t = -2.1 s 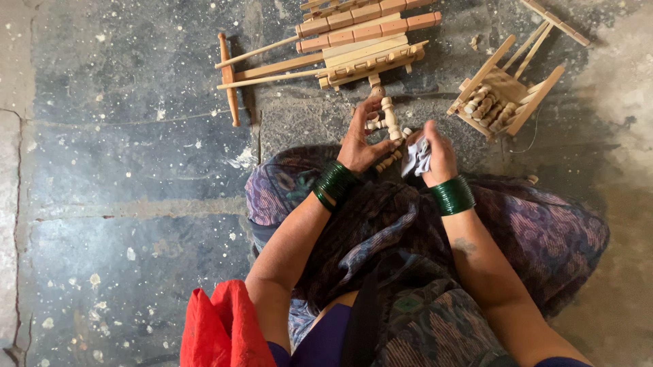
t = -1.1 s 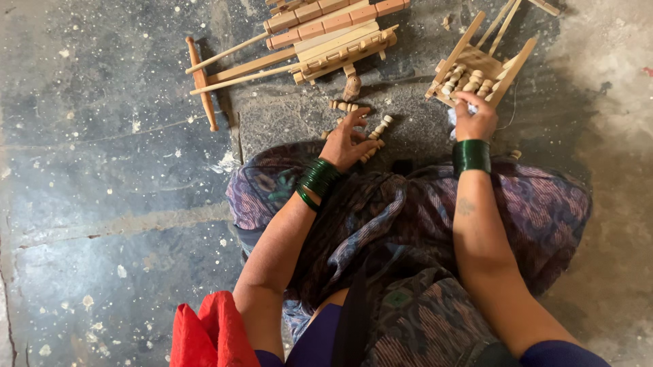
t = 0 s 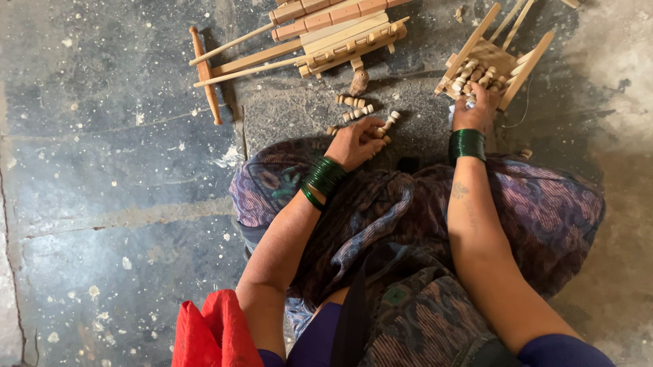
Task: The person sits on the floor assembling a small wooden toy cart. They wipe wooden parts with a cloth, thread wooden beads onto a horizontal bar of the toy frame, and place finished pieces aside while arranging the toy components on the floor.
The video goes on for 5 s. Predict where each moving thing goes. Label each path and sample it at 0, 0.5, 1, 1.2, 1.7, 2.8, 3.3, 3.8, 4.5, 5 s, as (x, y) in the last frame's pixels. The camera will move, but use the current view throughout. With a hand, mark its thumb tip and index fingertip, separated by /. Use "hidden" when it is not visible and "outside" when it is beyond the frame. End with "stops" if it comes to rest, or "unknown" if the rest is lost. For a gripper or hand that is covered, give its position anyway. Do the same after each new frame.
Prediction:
white cloth: (454, 110) (434, 117) (413, 124) (413, 131) (409, 121) (407, 129) (407, 131) (409, 138) (405, 134) (410, 135)
turned wooden spindle: (388, 123) (385, 127) (391, 123) (390, 127) (392, 132) (386, 119) (381, 114) (390, 121) (393, 131) (395, 136)
left hand: (382, 144)/(382, 124) (383, 139)/(381, 119) (391, 141)/(380, 103) (393, 151)/(389, 105) (398, 156)/(391, 104) (396, 146)/(381, 96) (392, 140)/(374, 91) (400, 153)/(381, 92) (399, 157)/(390, 100) (404, 164)/(393, 104)
right hand: (460, 90)/(473, 70) (392, 122)/(378, 106) (397, 115)/(389, 109) (399, 130)/(390, 121) (413, 106)/(411, 100) (399, 123)/(399, 114) (399, 125)/(398, 115) (392, 133)/(391, 124) (404, 117)/(395, 104) (408, 113)/(395, 100)

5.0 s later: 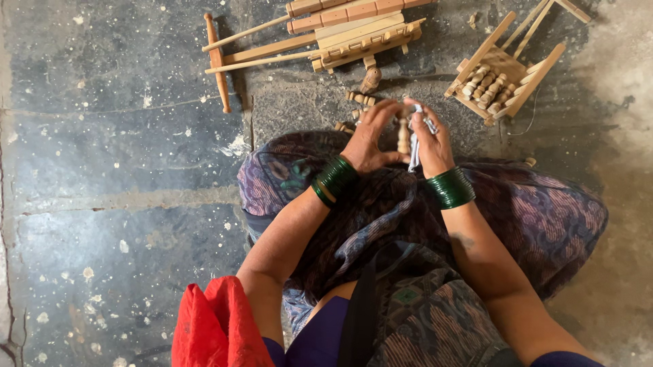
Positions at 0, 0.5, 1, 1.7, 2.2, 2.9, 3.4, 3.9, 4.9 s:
white cloth: (417, 137) (409, 159) (408, 163) (410, 159) (411, 160) (421, 166) (450, 134) (504, 96) hidden
turned wooden spindle: (404, 136) (384, 107) (393, 115) (393, 117) (393, 120) (399, 128) (449, 100) (525, 75) (507, 86)
left hand: (408, 166)/(402, 105) (401, 133)/(375, 82) (401, 144)/(395, 89) (397, 140)/(385, 89) (402, 144)/(384, 94) (401, 158)/(392, 109) (396, 143)/(389, 104) (392, 142)/(394, 112) (390, 145)/(395, 129)
right hand: (417, 115)/(404, 101) (409, 130)/(405, 138) (402, 134)/(399, 113) (399, 134)/(395, 119) (402, 136)/(396, 122) (401, 152)/(397, 139) (435, 126)/(432, 121) (511, 90)/(499, 82) (495, 93)/(491, 97)

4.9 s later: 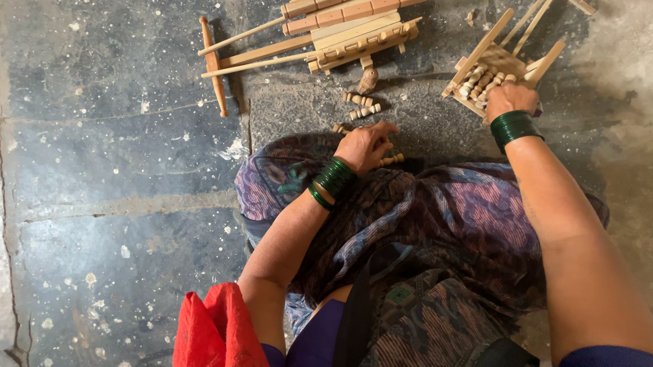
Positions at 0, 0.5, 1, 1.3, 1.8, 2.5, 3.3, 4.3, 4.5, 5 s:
white cloth: hidden hidden hidden (405, 145) (414, 161) (401, 142) (403, 134) (411, 128) stops
turned wooden spindle: (391, 159) (391, 159) (392, 153) (388, 138) (394, 128) (395, 125) (394, 125) (403, 129) stops
left hand: (389, 145)/(394, 129) (389, 147)/(395, 130) (387, 148)/(394, 132) (386, 143)/(392, 128) (397, 157)/(394, 100) (397, 150)/(392, 99) (405, 158)/(391, 102) (405, 156)/(398, 103) (410, 161)/(400, 105) (414, 160)/(403, 100)
right hand: (494, 90)/(491, 93) (490, 90)/(484, 87) (391, 156)/(386, 152) (391, 142)/(397, 140) (400, 142)/(391, 137) (409, 125)/(400, 102) (399, 126)/(403, 95) (400, 126)/(414, 92) (405, 128)/(409, 93) (408, 127)/(402, 99)

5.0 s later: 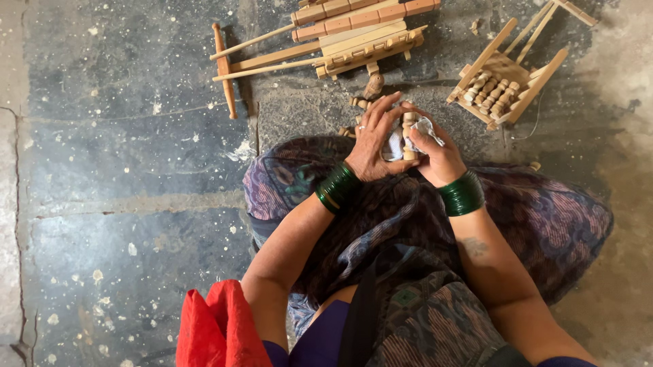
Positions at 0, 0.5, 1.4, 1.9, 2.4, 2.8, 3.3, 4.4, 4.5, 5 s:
white cloth: (416, 135) (415, 134) (426, 130) (430, 130) (415, 169) (423, 176) (472, 120) (467, 115) (467, 115) (450, 124)
turned wooden spindle: (410, 136) (405, 134) (405, 134) (410, 139) (393, 123) (403, 129) (484, 84) (476, 85) stops
left hand: (418, 164)/(407, 105) (409, 165)/(400, 111) (409, 162)/(400, 107) (413, 167)/(405, 111) (402, 147)/(382, 100) (405, 162)/(395, 103) (402, 155)/(398, 122) (392, 165)/(394, 143) (391, 165)/(392, 143) (396, 173)/(390, 163)
right hand: (413, 132)/(406, 105) (400, 140)/(403, 109) (428, 120)/(432, 105) (417, 127)/(421, 124) (413, 138)/(407, 135) (411, 152)/(405, 134) (472, 89)/(474, 75) (464, 87)/(477, 64) (464, 86)/(479, 63) (451, 91)/(455, 76)

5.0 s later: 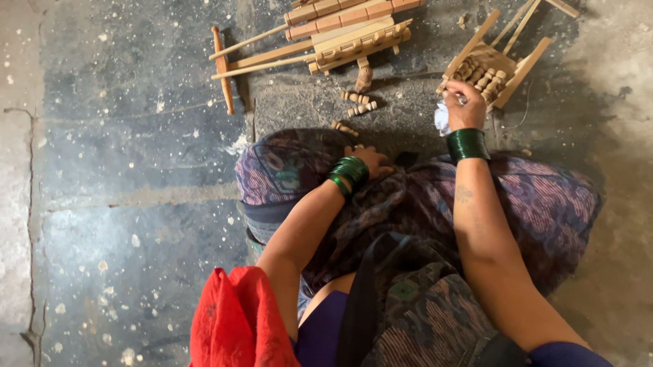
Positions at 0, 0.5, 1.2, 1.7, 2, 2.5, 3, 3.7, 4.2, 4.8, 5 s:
white cloth: (442, 116) (405, 100) (367, 65) (377, 74) (383, 79) (392, 87) (367, 150) (357, 195) (333, 167) (349, 143) (353, 136)
turned wooden spindle: hidden (328, 136) (328, 136) (328, 136) (328, 136) (328, 136) (328, 136) (333, 140) (339, 93) (311, 93) (324, 119)
left hand: (393, 169)/(387, 160) (408, 154)/(386, 163) (387, 148)/(371, 158) (388, 145)/(374, 150) (422, 158)/(406, 162) (410, 180)/(396, 182) (378, 178)/(367, 177) (324, 143)/(323, 140) (330, 102)/(326, 103) (309, 119)/(297, 119) (314, 141)/(306, 137)
right hand: (441, 84)/(444, 69) (396, 61)/(397, 48) (345, 12)/(342, 5) unknown

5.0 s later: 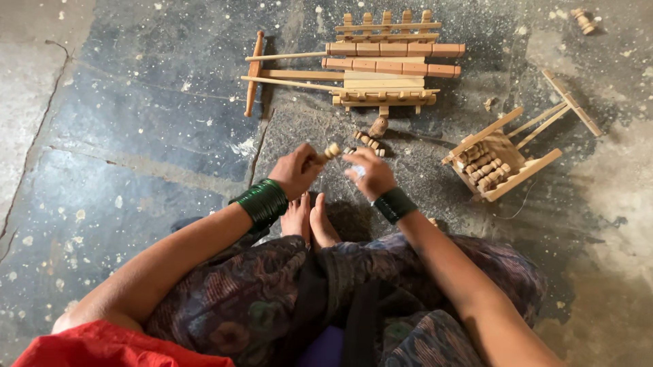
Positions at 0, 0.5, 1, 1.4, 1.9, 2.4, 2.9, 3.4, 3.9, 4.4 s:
white cloth: (357, 171) (366, 166) (376, 161) (351, 202) (375, 185) (405, 176) (400, 162) (411, 129) (400, 146) (395, 164)
turned wooden spindle: (325, 156) (333, 156) (343, 171) (338, 189) (361, 189) (388, 175) (393, 167) (403, 123) (406, 135) (384, 142)
left hand: (318, 165)/(312, 158) (329, 168)/(323, 162) (346, 171)/(331, 174) (339, 177)/(337, 187) (351, 171)/(357, 165) (380, 154)/(382, 171) (372, 153)/(380, 144) (371, 111)/(367, 108) (383, 147)/(387, 136) (390, 155)/(389, 139)
right hand: (341, 167)/(340, 156) (330, 248)/(333, 218) (372, 151)/(370, 149) (339, 199)/(344, 175) (362, 161)/(360, 177) (398, 155)/(399, 156) (395, 140)/(387, 155) (414, 120)/(405, 119) (391, 143)/(395, 122) (380, 157)/(395, 139)

